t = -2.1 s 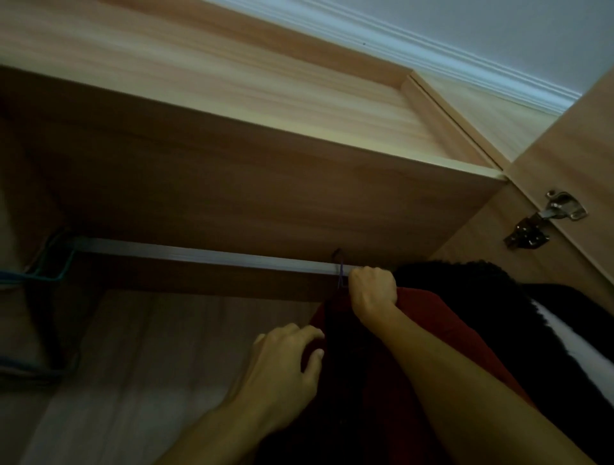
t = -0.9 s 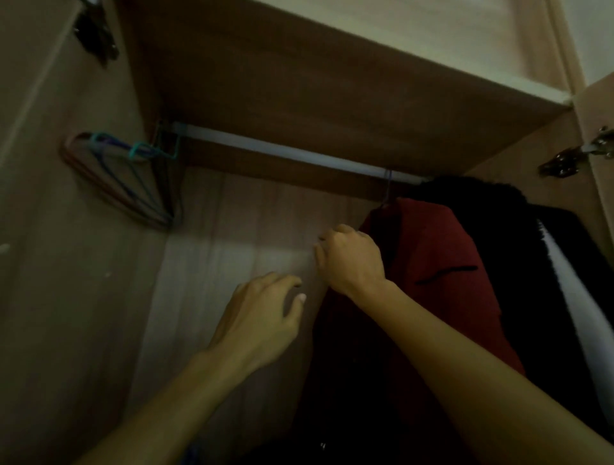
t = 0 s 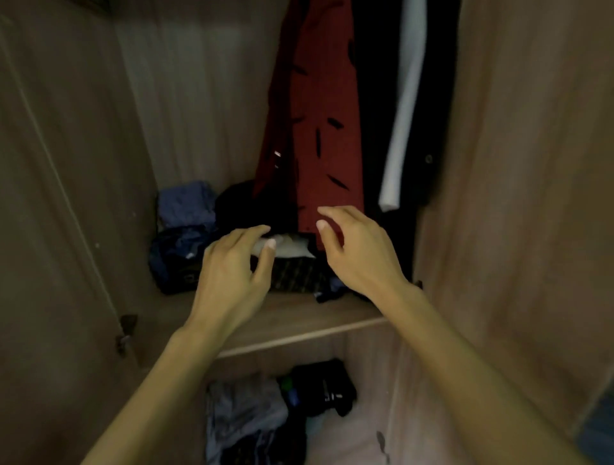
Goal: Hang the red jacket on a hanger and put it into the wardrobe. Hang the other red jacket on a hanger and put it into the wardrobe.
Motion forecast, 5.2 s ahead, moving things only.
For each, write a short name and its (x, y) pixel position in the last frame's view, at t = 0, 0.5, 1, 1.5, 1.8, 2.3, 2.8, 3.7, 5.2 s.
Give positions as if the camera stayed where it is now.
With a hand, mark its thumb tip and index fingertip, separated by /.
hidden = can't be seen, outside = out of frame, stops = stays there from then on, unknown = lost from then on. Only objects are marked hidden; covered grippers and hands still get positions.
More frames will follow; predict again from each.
left hand: (273, 242)/(270, 227) (453, 385)/(447, 357) unknown
right hand: (322, 220)/(319, 206) (519, 394)/(512, 374) unknown

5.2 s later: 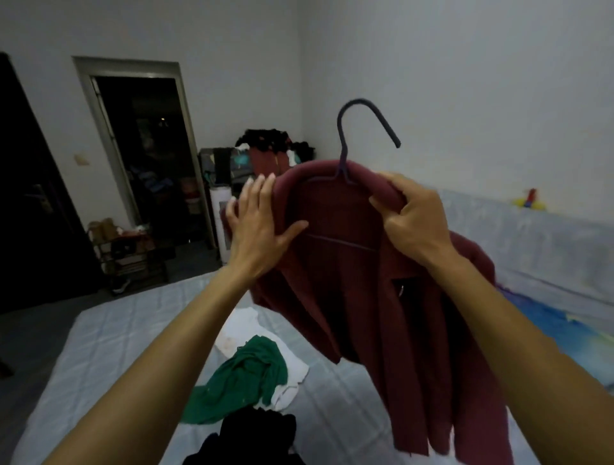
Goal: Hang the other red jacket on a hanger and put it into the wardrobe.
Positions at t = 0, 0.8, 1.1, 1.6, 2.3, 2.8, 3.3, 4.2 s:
maroon jacket on a purple hanger: (369, 297) (292, 395) (281, 366) (285, 342) (298, 351) (336, 319) (361, 316) (329, 340)
left hand: (303, 219)/(272, 177) (265, 231)/(248, 235) (245, 257)/(238, 258) (233, 223)/(221, 234) (246, 204)/(241, 204) (282, 237)/(284, 221) (240, 243)/(251, 232) (260, 239)/(271, 214)
right hand: (371, 199)/(367, 173) (381, 282)/(391, 245) (377, 218)/(374, 217) (347, 235)/(347, 226) (330, 241)/(336, 237) (383, 214)/(393, 213) (420, 220)/(430, 217) (377, 238)/(382, 234)

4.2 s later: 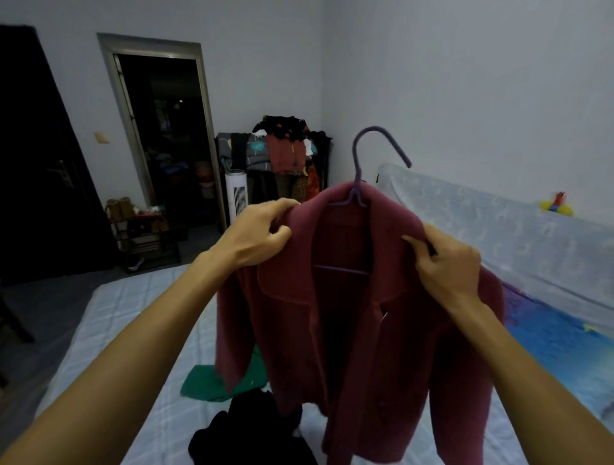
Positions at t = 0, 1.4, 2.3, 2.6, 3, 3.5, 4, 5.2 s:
maroon jacket on a purple hanger: (350, 331) (287, 407) hidden hidden hidden hidden hidden hidden
left hand: (289, 226)/(300, 201) (213, 232)/(210, 218) unknown
right hand: (408, 232)/(411, 229) (316, 226)/(323, 205) unknown

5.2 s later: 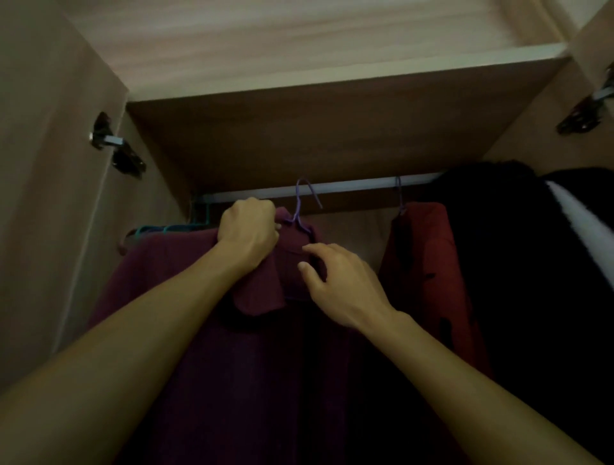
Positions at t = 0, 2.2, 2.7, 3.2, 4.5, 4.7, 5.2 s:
maroon jacket on a purple hanger: (254, 374) hidden hidden (340, 301) outside stops
right hand: (301, 260)/(301, 242) (374, 233)/(382, 241) unknown

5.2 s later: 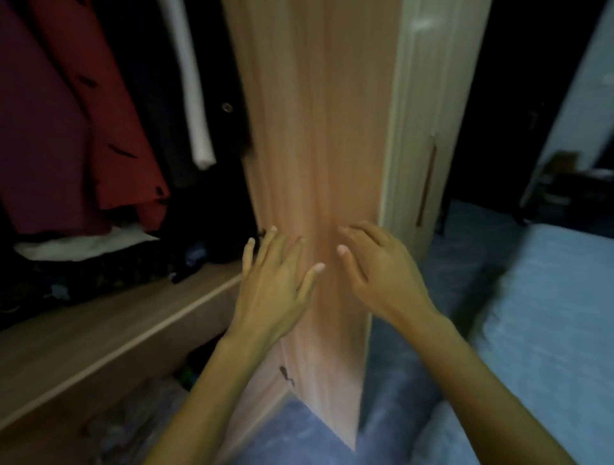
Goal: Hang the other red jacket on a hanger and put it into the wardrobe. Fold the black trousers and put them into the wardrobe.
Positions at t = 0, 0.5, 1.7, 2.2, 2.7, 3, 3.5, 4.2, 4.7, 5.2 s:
left hand: (319, 262)/(301, 240) outside/(523, 410) outside outside outside outside outside outside outside outside
right hand: (342, 247)/(342, 231) outside/(577, 460) outside outside outside outside outside outside outside outside

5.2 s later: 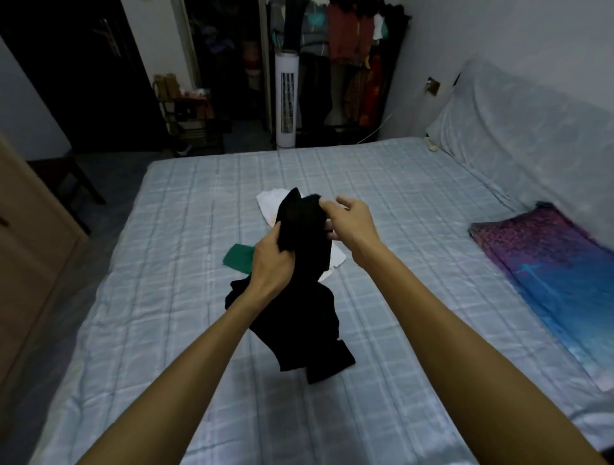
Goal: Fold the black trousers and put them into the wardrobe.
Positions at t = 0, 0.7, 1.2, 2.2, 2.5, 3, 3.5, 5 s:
black trousers: (299, 292) (295, 284) (321, 326) (305, 332) (297, 330) (302, 324) (314, 351) (323, 297)
left hand: (295, 234)/(303, 221) (287, 219)/(287, 197) (305, 361)/(298, 312) (302, 282)/(313, 270) (292, 259)/(311, 241) (228, 252)/(239, 247) (264, 339)/(247, 304) (265, 231)/(280, 218)
right hand: (319, 199)/(329, 199) (296, 284)/(298, 280) (330, 251)/(322, 262) (317, 306)/(331, 295) (317, 301)/(316, 291) (382, 309)/(372, 299) (340, 305)/(350, 307) (368, 242)/(371, 245)

